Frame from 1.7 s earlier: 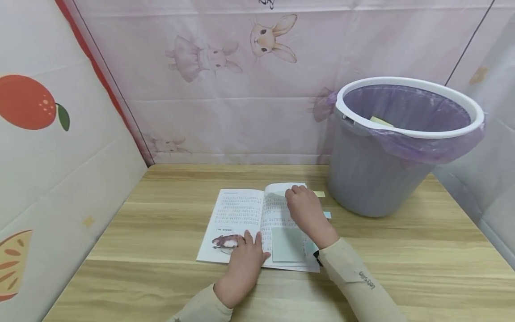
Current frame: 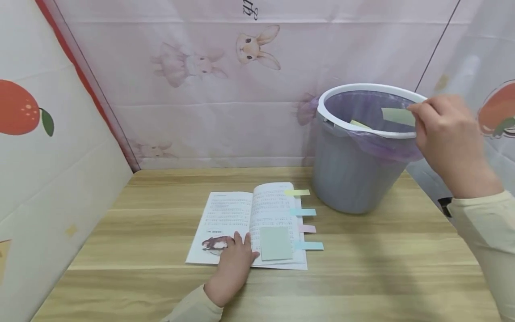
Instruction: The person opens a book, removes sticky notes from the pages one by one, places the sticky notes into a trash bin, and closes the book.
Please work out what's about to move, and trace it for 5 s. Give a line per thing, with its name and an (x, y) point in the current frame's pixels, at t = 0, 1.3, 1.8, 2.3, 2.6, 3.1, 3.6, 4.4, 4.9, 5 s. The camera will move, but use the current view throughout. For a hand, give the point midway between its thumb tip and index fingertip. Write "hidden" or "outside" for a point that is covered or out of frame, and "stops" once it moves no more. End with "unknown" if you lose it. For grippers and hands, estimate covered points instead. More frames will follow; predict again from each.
pale green square sticky note: (276, 243) (270, 243) (270, 239) (270, 236) (270, 236) (271, 233) (276, 226) (296, 184) (369, 118) (375, 113)
right hand: (411, 111) (274, 253) (282, 248) (278, 245) (278, 245) (280, 240) (286, 227) (312, 185) unknown

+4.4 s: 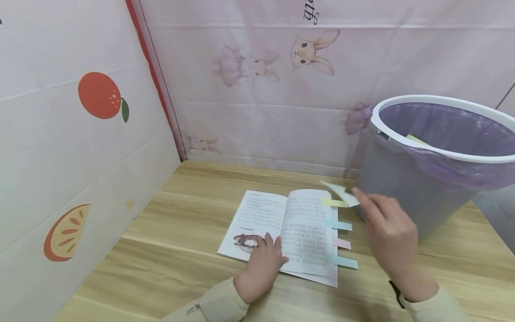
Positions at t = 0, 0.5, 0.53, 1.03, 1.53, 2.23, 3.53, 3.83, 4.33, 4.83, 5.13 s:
pale green square sticky note: (341, 193) (438, 132) (446, 127) (451, 146) hidden hidden hidden hidden hidden hidden hidden
yellow sticky tab: (335, 203) (335, 203) (335, 203) (335, 203) (335, 203) (327, 201) (340, 186) (418, 142) (448, 140) hidden hidden

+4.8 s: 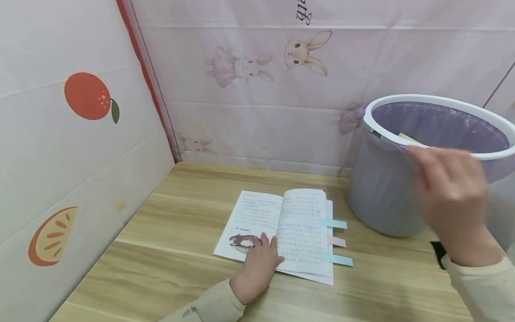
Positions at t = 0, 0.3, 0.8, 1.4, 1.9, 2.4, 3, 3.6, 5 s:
light blue sticky tab: (333, 224) (333, 224) (326, 221) (328, 213) (343, 175) (423, 131) hidden hidden hidden
light blue sticky tab: (338, 259) (338, 259) (338, 259) (338, 259) (338, 259) (338, 259) (338, 259) (329, 256) (341, 218)
right hand: (409, 153) (339, 204) (327, 226) (329, 219) (354, 178) (432, 128) (336, 224) (331, 259) (343, 218)

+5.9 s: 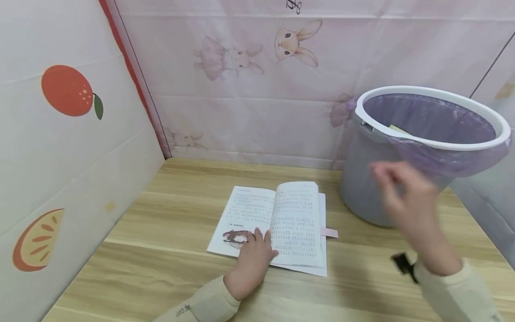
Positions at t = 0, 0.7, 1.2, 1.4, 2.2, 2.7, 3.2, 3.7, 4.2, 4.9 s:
bright green square sticky note: hidden hidden hidden hidden hidden (301, 219) (301, 219) (301, 219) (297, 217) (308, 210)
left hand: (268, 243) (268, 243) (269, 243) (269, 243) (311, 294) (279, 258) (274, 251) stops
right hand: (368, 170) (317, 225) (315, 223) (315, 225) (315, 229) (303, 248) (306, 258) (308, 246) (302, 222) (316, 211)

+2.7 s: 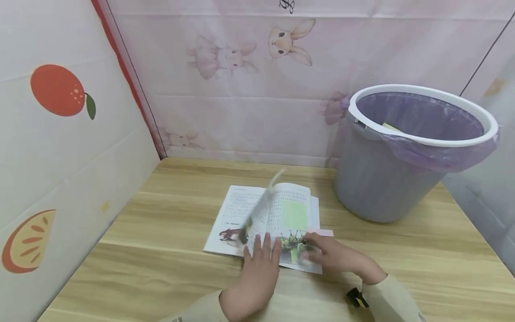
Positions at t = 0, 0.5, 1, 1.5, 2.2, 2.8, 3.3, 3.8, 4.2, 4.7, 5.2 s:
bright green square sticky note: (295, 215) (295, 215) (295, 215) (293, 215) (303, 207) (313, 202) (323, 197) (373, 138) (421, 114) hidden hidden
right hand: (299, 245) (302, 255) (304, 244) (297, 220) (311, 209) (322, 203) (331, 202) (390, 145) (439, 124) (423, 132) (319, 235)

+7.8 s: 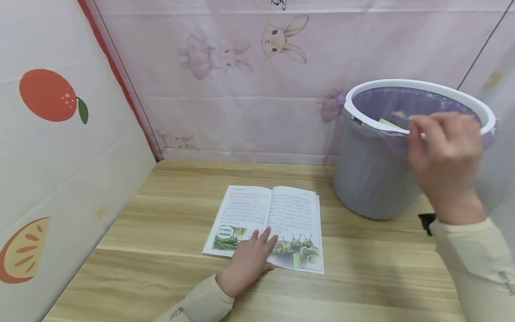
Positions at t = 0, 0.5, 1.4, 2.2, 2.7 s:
illustrated book with green cover: (267, 226) (267, 226) (266, 223) (248, 219) (240, 220)
left hand: (271, 252) (271, 252) (276, 253) (285, 268) unknown

